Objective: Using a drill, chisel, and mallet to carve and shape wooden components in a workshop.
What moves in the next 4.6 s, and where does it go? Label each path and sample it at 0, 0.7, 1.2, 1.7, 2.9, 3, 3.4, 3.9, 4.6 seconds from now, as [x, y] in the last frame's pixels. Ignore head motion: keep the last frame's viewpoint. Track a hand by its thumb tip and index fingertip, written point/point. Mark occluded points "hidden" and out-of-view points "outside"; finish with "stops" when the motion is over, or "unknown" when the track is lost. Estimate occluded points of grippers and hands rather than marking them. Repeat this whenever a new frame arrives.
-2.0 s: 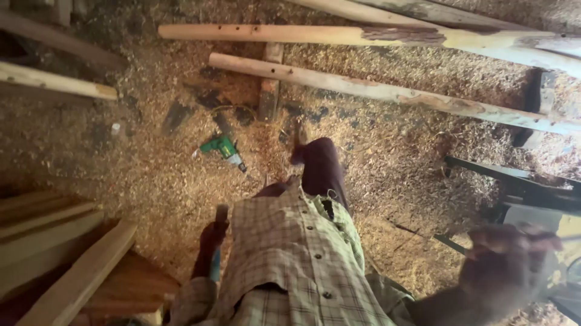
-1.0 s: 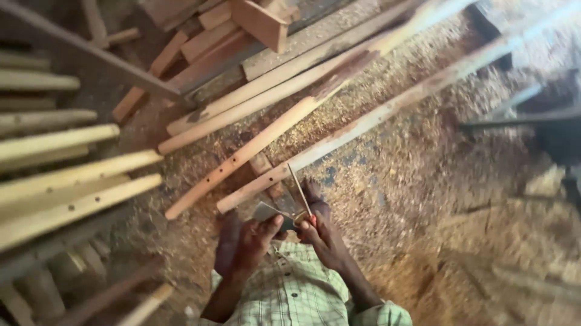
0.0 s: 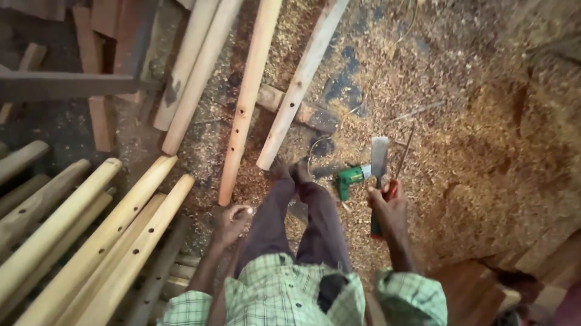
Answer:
wide chisel with red and dark green handle: [378, 186] [341, 106] [345, 107] [326, 118] [339, 115] [331, 116] [340, 114] [341, 111] [348, 106]
thin red-handled screwdriver: [399, 170] [343, 135] [322, 121] stops
pale wooden pole with cracked end: [304, 77] [296, 91] [292, 100] [299, 113] [300, 114] [301, 116] [300, 113] [298, 112] [301, 118]
dark metal spade drill bit: hidden hidden [309, 98] [319, 108] stops
left hand: [248, 212]/[248, 208] [265, 144]/[262, 143] [273, 152]/[266, 145] [285, 164]/[280, 156] [288, 165]/[283, 160] [288, 165]/[283, 159] [286, 166]/[280, 160] [285, 165]/[278, 159] [287, 171]/[279, 160]
right hand: [371, 189]/[381, 188] [339, 113]/[342, 113] [344, 115]/[352, 104] [324, 116]/[331, 112] [329, 113]/[332, 108] [327, 113]/[330, 108] [330, 113]/[331, 108] [329, 110]/[330, 106] [341, 110]/[345, 109]

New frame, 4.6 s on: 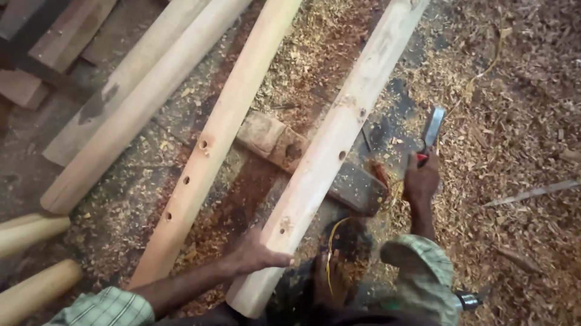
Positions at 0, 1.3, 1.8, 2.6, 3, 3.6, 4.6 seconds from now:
wide chisel with red and dark green handle: [428, 145] [429, 172] stops
pale wooden pole with cracked end: [332, 145] [334, 130] [335, 131] [314, 134] [318, 125] [315, 129] [315, 135]
left hand: [287, 261]/[277, 237] [272, 271]/[275, 252] [281, 269]/[268, 245] [260, 245]/[249, 225] [260, 235]/[249, 215] [263, 236]/[250, 221] [263, 236]/[258, 222]
right hand: [413, 153]/[420, 155] [287, 231]/[266, 214] [298, 227]/[268, 201] [323, 122]/[340, 100] [326, 120]/[323, 111] [336, 121]/[338, 115] [305, 150]/[319, 135]

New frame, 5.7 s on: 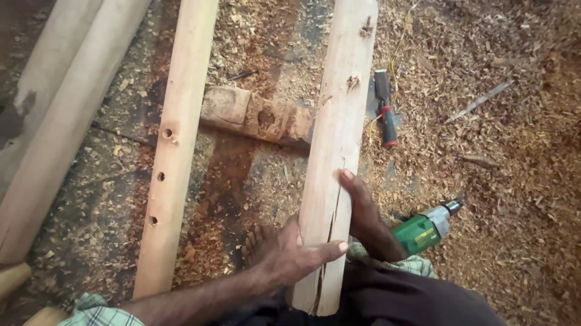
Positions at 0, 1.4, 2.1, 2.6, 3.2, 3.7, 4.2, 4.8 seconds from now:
pale wooden pole with cracked end: [343, 113] [331, 113] [232, 95] [164, 76] [97, 67] [114, 86] stops
green electric drill: [422, 231] [422, 231] [422, 231] [422, 231] [422, 231] [422, 231] [422, 231] [422, 248]
dark metal spade drill bit: [240, 76] [240, 76] [240, 76] [240, 76] [240, 76] [230, 100] [309, 158] hidden
left hand: [341, 247]/[313, 224] [335, 252]/[323, 230] [200, 218]/[192, 204] [133, 196]/[104, 176] [66, 167]/[7, 134] [85, 177]/[41, 150] [246, 140]/[239, 122] [275, 166]/[274, 148]
right hand: [347, 172]/[320, 179] [329, 177]/[312, 183] [300, 190]/[286, 188] [262, 193]/[250, 195] [285, 122]/[284, 117] [243, 97]/[244, 97] [318, 162]/[319, 155] [320, 236]/[326, 227]

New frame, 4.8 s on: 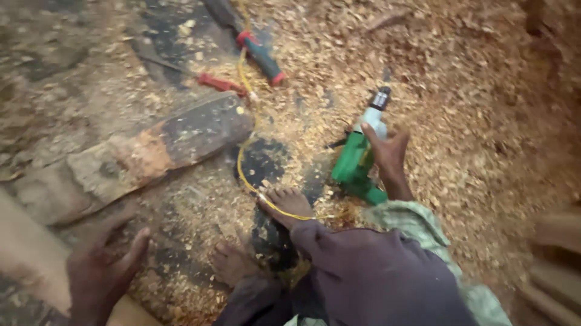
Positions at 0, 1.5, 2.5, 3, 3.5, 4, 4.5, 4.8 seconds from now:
green electric drill: [360, 152] [183, 261] [157, 269] [153, 266] [133, 273] [157, 253] [173, 247] [172, 244]
dark metal spade drill bit: hidden [272, 165] outside outside outside [136, 247] [111, 205] [103, 192]
left hand: [146, 234]/[128, 215] [217, 270]/[206, 261] [204, 232]/[188, 232] [207, 227]/[181, 224] [189, 241]/[159, 222] [185, 195]/[166, 196] [176, 212]/[157, 191] [176, 197]/[127, 188]
right hand: [268, 207]/[269, 192] [291, 140]/[286, 134] [223, 230]/[206, 218] [213, 239]/[205, 226] [160, 256]/[144, 244] [162, 263]/[129, 223] [209, 251]/[193, 202] [194, 246]/[195, 207]

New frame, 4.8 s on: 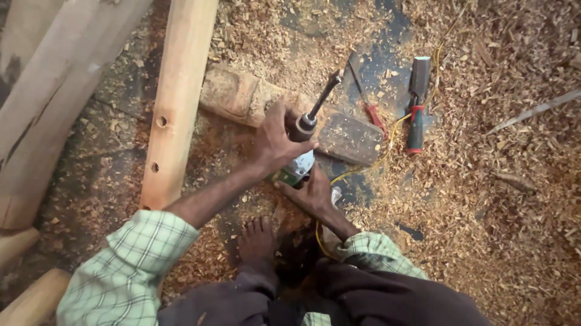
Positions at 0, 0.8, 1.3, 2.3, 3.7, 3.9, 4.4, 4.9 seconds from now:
wide chisel with red and dark green handle: [418, 107] [418, 107] [418, 107] [418, 107] [431, 88] [441, 92] [460, 124] [469, 168]
green electric drill: [297, 165] [291, 165] [318, 178] [341, 178] [351, 155] [350, 168] [344, 201] [324, 222]
dark metal spade drill bit: [325, 94] [319, 93] [302, 104] [329, 104] [335, 106] [331, 106] [336, 120] [328, 132]
left hand: [317, 142]/[296, 108] [315, 138]/[295, 117] [321, 143]/[315, 140] [343, 147]/[327, 146] [348, 133]/[344, 139] [341, 136]/[349, 149] [336, 154]/[353, 178] [313, 159]/[335, 183]
right hand: [277, 184]/[298, 161] [278, 187]/[295, 161] [315, 207]/[326, 169] [344, 202]/[344, 171] [419, 110]/[435, 107] [435, 111]/[442, 114] [441, 148]/[439, 147] [443, 187]/[436, 182]

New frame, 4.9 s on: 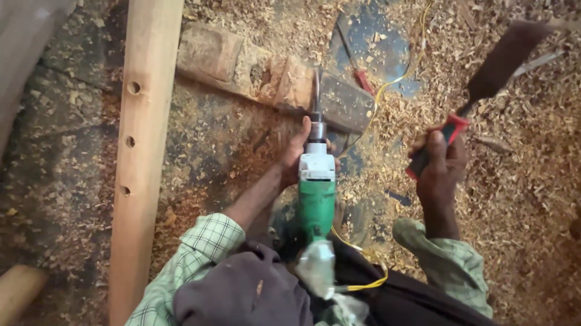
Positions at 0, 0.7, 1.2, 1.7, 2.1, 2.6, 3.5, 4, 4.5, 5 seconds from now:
wide chisel with red and dark green handle: [465, 110] [347, 109] [374, 87] [359, 90] [384, 84] [369, 91] [377, 90] [372, 91] [372, 89] [367, 86]
green electric drill: [317, 186] [304, 195] stops
dark metal spade drill bit: [317, 91] [319, 105] stops
left hand: [302, 120]/[326, 145] [302, 132]/[318, 157] [302, 134]/[316, 156] [303, 133]/[317, 153] [301, 133]/[318, 155] [301, 134]/[317, 155] [300, 134]/[318, 156] [300, 134]/[318, 157] [299, 135]/[316, 151] [299, 134]/[315, 151]
right hand: [437, 135]/[430, 131] [346, 128]/[347, 128] [372, 102]/[364, 101] [359, 106]/[361, 108] [377, 98]/[369, 105] [361, 113]/[361, 110] [375, 99]/[366, 104] [368, 101]/[366, 112] [368, 103]/[364, 111] [360, 102]/[359, 93]

